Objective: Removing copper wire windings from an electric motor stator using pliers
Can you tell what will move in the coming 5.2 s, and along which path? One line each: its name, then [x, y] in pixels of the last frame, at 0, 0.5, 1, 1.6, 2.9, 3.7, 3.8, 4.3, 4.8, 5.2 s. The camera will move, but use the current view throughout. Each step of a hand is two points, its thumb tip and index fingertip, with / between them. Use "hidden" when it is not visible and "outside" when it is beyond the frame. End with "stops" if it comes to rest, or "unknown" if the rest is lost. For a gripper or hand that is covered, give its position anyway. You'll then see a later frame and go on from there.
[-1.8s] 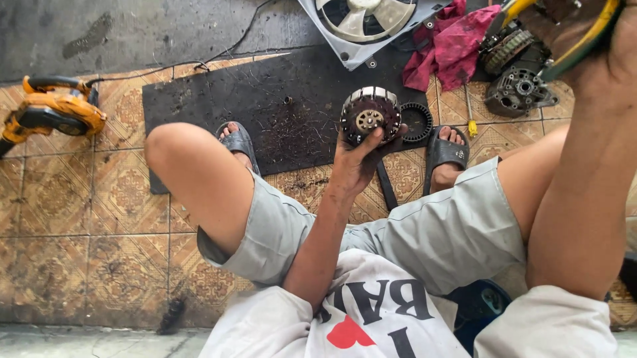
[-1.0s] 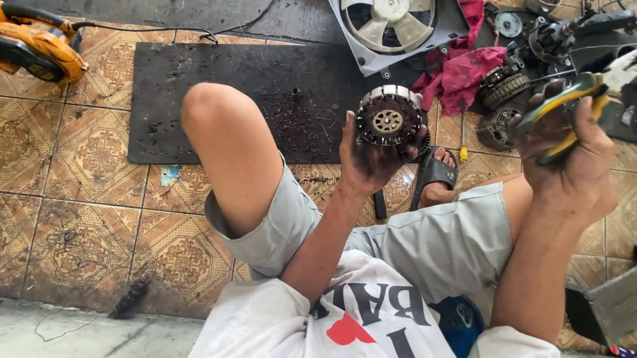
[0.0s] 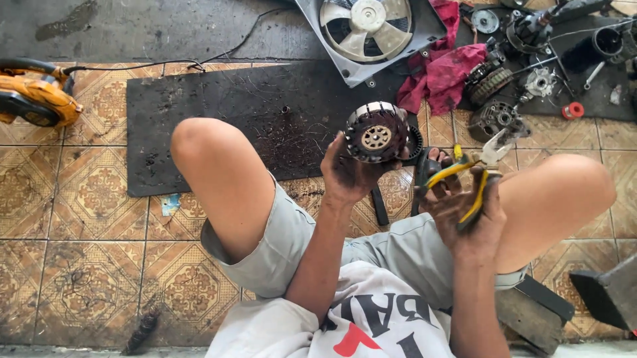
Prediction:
round motor stator with copper windings: [376, 132] [382, 145] [367, 142] [380, 157] [386, 156] [363, 139] [358, 134] [353, 130] [364, 133] [362, 140]
pliers with yellow and green handles: [470, 174] [522, 86] [471, 128] [440, 140] [440, 145] [447, 133] [448, 133] [444, 141] stops
left hand: [339, 132]/[372, 116] [340, 129]/[376, 104] [333, 123]/[373, 106] [351, 126]/[399, 121] [360, 130]/[393, 129] [324, 129]/[377, 118] [314, 129]/[361, 107] [312, 135]/[350, 105] [331, 138]/[352, 117] [328, 143]/[355, 113]
right hand: [502, 179]/[481, 169] [506, 116]/[522, 90] [458, 143]/[477, 123] [452, 139]/[455, 134] [456, 148]/[457, 135] [442, 154]/[439, 149] [444, 153]/[441, 148] [439, 160]/[438, 152] [440, 152]/[452, 135] [458, 149]/[457, 132]

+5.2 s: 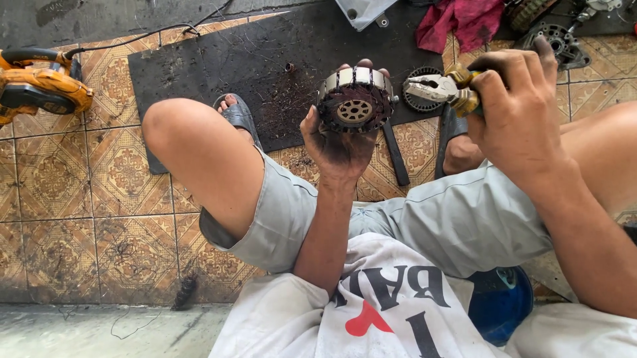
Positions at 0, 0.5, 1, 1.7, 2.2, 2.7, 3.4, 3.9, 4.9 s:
round motor stator with copper windings: [354, 100] [362, 102] [362, 98] [360, 105] [356, 107] [354, 103] [353, 116] [353, 97] [343, 90]
pliers with yellow and green handles: [453, 92] [449, 90] [450, 87] [437, 114] [440, 108] [434, 105] [421, 147] [428, 98] [426, 124]
left hand: [314, 109]/[344, 67] [325, 112]/[354, 68] [337, 116]/[351, 69] [320, 109]/[345, 81] [312, 104]/[338, 91] [320, 109]/[334, 92] [311, 106]/[340, 99] [315, 96]/[333, 84] [314, 96]/[321, 86]
right hand: [475, 100]/[473, 79] [470, 84]/[475, 78] [471, 90]/[475, 86] [434, 137]/[443, 126] [459, 138]/[456, 92] [456, 125]/[456, 98] [424, 168]/[425, 168] [446, 117]/[441, 85] [433, 146]/[435, 140]

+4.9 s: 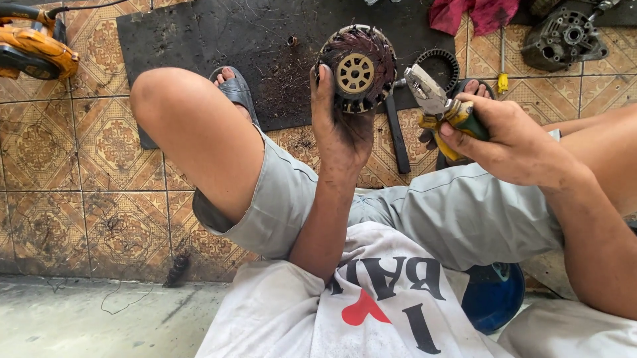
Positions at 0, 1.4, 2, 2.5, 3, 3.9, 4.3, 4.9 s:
round motor stator with copper windings: [356, 70] [337, 78] [323, 92] [353, 95] [348, 113] [353, 106] [358, 105] [354, 84]
pliers with yellow and green handles: [443, 111] [445, 114] [442, 115] [454, 104] [456, 101] [445, 157] [452, 147] [447, 149]
left hand: [324, 75]/[332, 64] [308, 73]/[342, 40] [316, 86]/[347, 52] [319, 98]/[321, 58] [309, 134]/[317, 79] [319, 117]/[317, 75] [328, 111]/[325, 70] [275, 127]/[322, 51]
right hand: [449, 137]/[451, 130] [449, 141]/[451, 133] [448, 143]/[449, 135] [453, 133]/[456, 113] [459, 127]/[457, 100] [472, 169]/[475, 156] [485, 166]/[479, 146] [482, 172]/[465, 147]

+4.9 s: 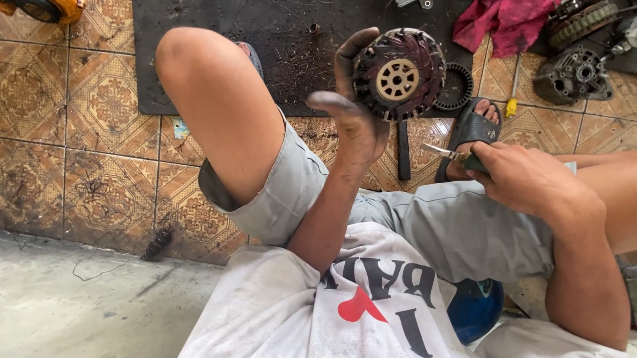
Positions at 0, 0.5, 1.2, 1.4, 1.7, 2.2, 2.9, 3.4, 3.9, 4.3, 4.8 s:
round motor stator with copper windings: [399, 75] [388, 69] [346, 39] [345, 32] [349, 40] [324, 52] [316, 59] [300, 66] [272, 60] [336, 66] [359, 98]
pliers with yellow and green handles: [460, 158] [449, 159] [392, 185] [400, 182] [401, 180] [401, 176] [396, 175] [394, 169] [397, 175] [374, 171] [400, 162]
left hand: [310, 106]/[372, 36] [301, 85]/[356, 32] [312, 53]/[325, 40] [314, 54]/[319, 40] [310, 61]/[320, 51] [305, 67]/[295, 57] [287, 72]/[291, 57] [259, 84]/[266, 65] [229, 73]/[236, 54] [294, 70]/[309, 56] [319, 92]/[339, 73]
right hand: [491, 185]/[478, 159] [465, 178]/[476, 163] [394, 176]/[390, 175] [403, 179]/[400, 178] [405, 178]/[404, 176] [400, 172]/[400, 168] [394, 170]/[393, 168] [388, 170]/[389, 169] [388, 174]/[388, 178] [365, 179]/[367, 173] [393, 164]/[391, 158]

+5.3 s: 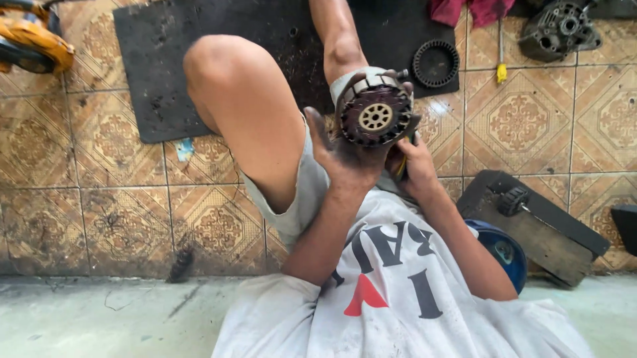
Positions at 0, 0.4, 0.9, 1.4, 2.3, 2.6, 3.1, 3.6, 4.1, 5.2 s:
round motor stator with copper windings: [374, 111] [369, 112] [370, 121] [373, 125] [342, 162] [256, 183] [330, 113] [322, 133] [380, 152] [381, 45]
pliers with yellow and green handles: [408, 154] [403, 162] [406, 167] [406, 167] [548, 247] [390, 234] [413, 186] [412, 177] [399, 176] [394, 183]
left hand: [308, 110]/[346, 87] [293, 127]/[361, 77] [295, 138]/[348, 86] [296, 146]/[351, 92] [276, 188]/[311, 132] [281, 154]/[235, 204] [295, 105]/[308, 73] [293, 126]/[310, 115] [356, 127]/[371, 127] [309, 69]/[347, 22]
right hand: [396, 135]/[398, 131] [400, 136]/[399, 132] [399, 134]/[397, 131] [402, 137]/[398, 134] [551, 274]/[548, 244] [397, 251]/[396, 221] [414, 198]/[400, 179] [408, 188]/[399, 172] [402, 187]/[398, 177] [396, 190]/[391, 182]

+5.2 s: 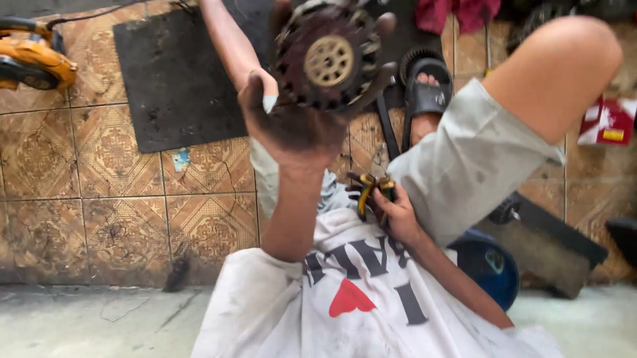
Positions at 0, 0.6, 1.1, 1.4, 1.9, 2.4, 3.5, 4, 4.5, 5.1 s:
round motor stator with copper windings: [327, 57] [339, 94] [351, 126] [360, 143] [357, 144] [336, 90] [370, 104] [373, 113] [370, 118] [375, 152]
pliers with yellow and green handles: [375, 187] [376, 197] [378, 191] [379, 193] [381, 196] [514, 31] outside outside outside [445, 32]
left hand: [259, 79]/[292, 35] [281, 89]/[313, 65] [300, 116]/[345, 84] [304, 118]/[366, 97] [307, 134]/[356, 104] [277, 68]/[330, 21] [323, 83]/[371, 49] [325, 86]/[388, 54] [321, 95]/[388, 60] [322, 146]/[393, 110]
right hand: [377, 194]/[373, 186] [375, 185]/[367, 179] [359, 167]/[361, 171] [366, 166]/[367, 166] [367, 175]/[369, 168] [485, 70]/[520, 70] outside outside outside [456, 53]/[472, 44]

